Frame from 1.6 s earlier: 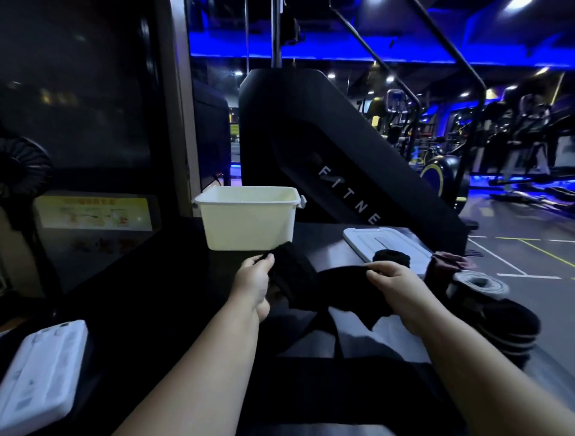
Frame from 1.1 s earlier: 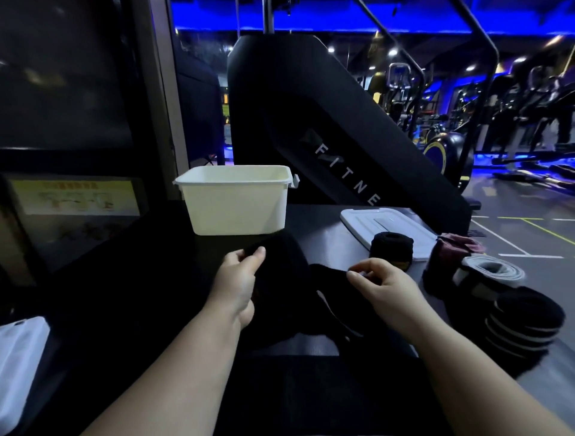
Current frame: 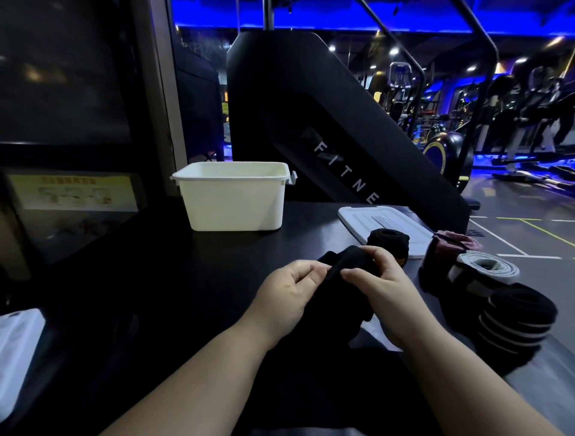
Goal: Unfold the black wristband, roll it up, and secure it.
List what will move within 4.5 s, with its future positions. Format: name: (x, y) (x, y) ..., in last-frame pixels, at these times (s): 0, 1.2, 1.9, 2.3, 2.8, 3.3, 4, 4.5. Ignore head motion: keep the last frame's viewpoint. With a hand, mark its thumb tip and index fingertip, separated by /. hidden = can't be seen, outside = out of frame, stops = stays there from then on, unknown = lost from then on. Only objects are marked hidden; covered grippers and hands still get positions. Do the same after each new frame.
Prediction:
black wristband: (340, 286) (323, 287) (319, 316) (352, 328) stops
left hand: (325, 266)/(334, 271) (293, 269)/(283, 246) (278, 286)/(285, 260) (329, 321)/(334, 290) (315, 310)/(321, 281) (316, 310)/(316, 287) (316, 311)/(316, 287) (320, 317)/(321, 296)
right hand: (339, 269)/(349, 250) (365, 287)/(346, 251) (356, 312)/(371, 302) (392, 313)/(387, 294) (405, 315)/(390, 299) (413, 320)/(412, 310) (423, 321)/(409, 313) (422, 309)/(414, 304)

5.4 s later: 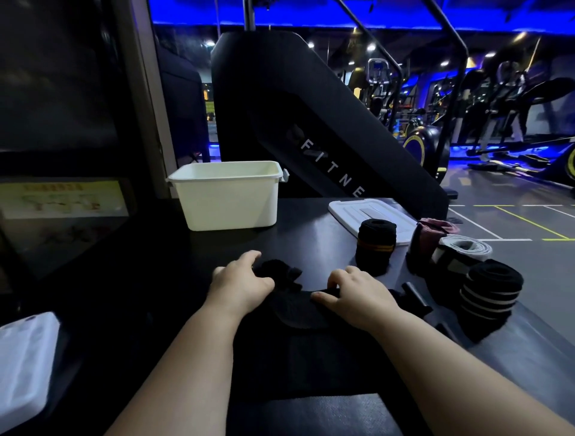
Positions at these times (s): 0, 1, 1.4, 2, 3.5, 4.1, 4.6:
black wristband: (304, 307) (298, 311) (298, 313) (296, 312) (325, 309) (334, 326) (344, 351)
left hand: (263, 276)/(259, 248) (282, 275)/(264, 285) (274, 297)/(289, 294) (248, 291)/(270, 281) (267, 289)/(262, 288) (269, 291)/(253, 307) (277, 321)/(273, 324)
right hand: (311, 291)/(329, 287) (311, 299)/(330, 287) (310, 303)/(333, 286) (309, 303)/(327, 288) (385, 300)/(400, 273) (399, 304)/(413, 280) (408, 336)/(417, 312)

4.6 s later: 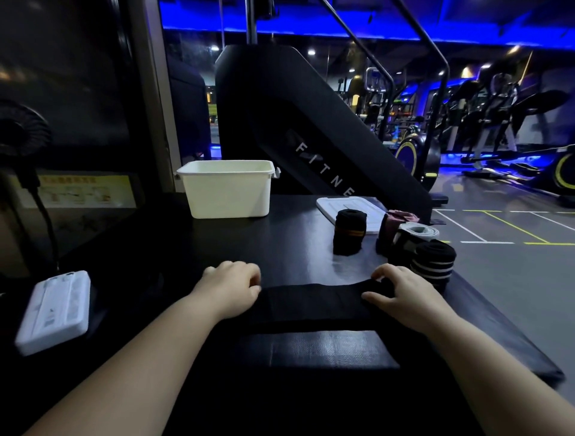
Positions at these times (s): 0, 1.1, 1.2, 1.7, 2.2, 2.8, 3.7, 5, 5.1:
black wristband: (313, 304) (339, 321) (343, 326) (348, 329) (341, 317) (341, 312) (312, 313) (274, 310) (274, 310)
left hand: (261, 280)/(259, 283) (355, 293)/(354, 280) (362, 300)/(363, 285) (373, 304)/(364, 283) (344, 296)/(329, 287) (337, 294)/(328, 287) (300, 289)/(301, 289) (243, 281)/(242, 291) (244, 281)/(242, 290)
right hand: (362, 292)/(371, 277) (372, 299)/(376, 286) (373, 299)/(377, 288) (374, 300)/(383, 299) (369, 306)/(393, 296) (358, 303)/(364, 288) (323, 297)/(333, 292) (284, 300)/(299, 290) (281, 293)/(296, 292)

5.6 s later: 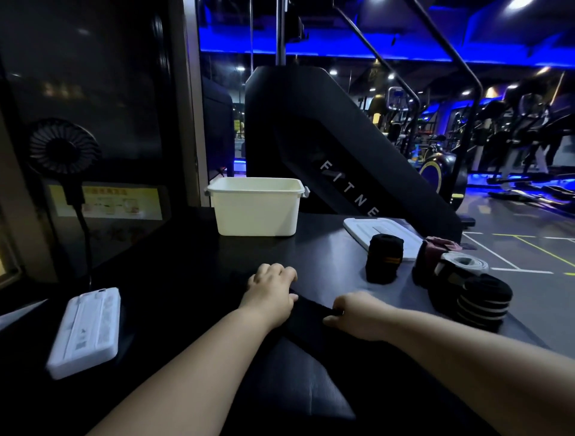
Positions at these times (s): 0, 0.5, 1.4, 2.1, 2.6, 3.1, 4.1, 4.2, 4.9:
black wristband: (322, 337) (334, 319) (323, 309) (329, 305) (331, 317) (329, 322) (331, 324) (330, 323) (330, 318)
left hand: (298, 288)/(293, 276) (318, 294)/(313, 277) (311, 281)/(305, 270) (324, 327)/(327, 321) (328, 360)/(338, 365) (321, 388)/(344, 360) (344, 381)/(337, 373) (341, 375)/(335, 374) (339, 358)/(337, 357)
right hand: (322, 316)/(337, 315) (334, 280)/(347, 292) (326, 270)/(336, 277) (346, 353)/(349, 345) (358, 397)/(354, 378) (349, 390)/(356, 369) (350, 391)/(348, 371) (346, 390)/(345, 370) (348, 383)/(342, 358)

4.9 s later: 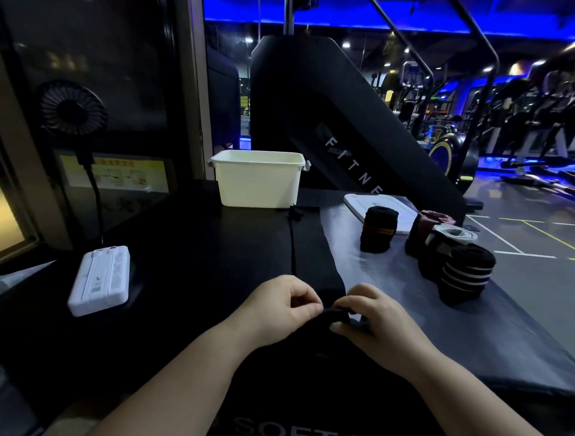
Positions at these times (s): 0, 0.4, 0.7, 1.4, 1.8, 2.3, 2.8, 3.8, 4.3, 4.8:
left hand: (323, 308)/(322, 307) (320, 301)/(322, 304) (322, 296)/(317, 295) (317, 302)/(318, 290) (317, 290)/(314, 285) (316, 280)/(308, 276) (312, 295)/(310, 280) (313, 300)/(318, 277) (312, 291)/(316, 278) (311, 277)/(308, 275)
right hand: (330, 328)/(328, 309) (328, 320)/(328, 288) (328, 330)/(325, 299) (326, 313)/(326, 283) (329, 289)/(324, 284) (324, 280)/(323, 282) (322, 291)/(321, 280) (329, 307)/(325, 281) (326, 297)/(322, 280) (325, 282)/(330, 280)

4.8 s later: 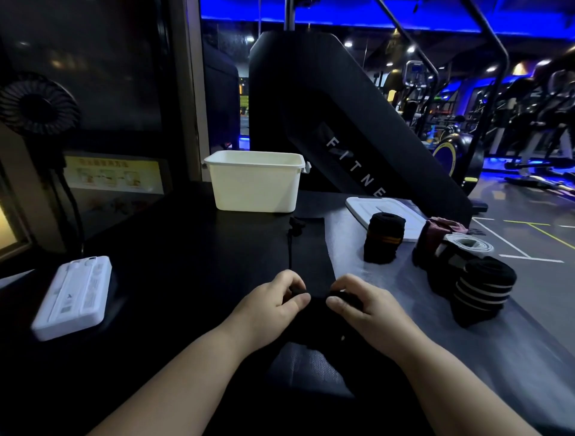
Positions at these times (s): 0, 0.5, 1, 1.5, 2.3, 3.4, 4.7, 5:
left hand: (309, 294)/(307, 292) (306, 291)/(307, 282) (316, 313)/(311, 286) (308, 306)/(311, 280) (312, 290)/(309, 292) (310, 308)/(315, 275) (303, 283)/(309, 277) (303, 279)/(307, 283)
right hand: (326, 300)/(330, 298) (325, 292)/(325, 296) (325, 322)/(321, 289) (325, 316)/(323, 281) (330, 294)/(329, 302) (326, 308)/(325, 275) (322, 295)/(326, 285) (321, 317)/(321, 283)

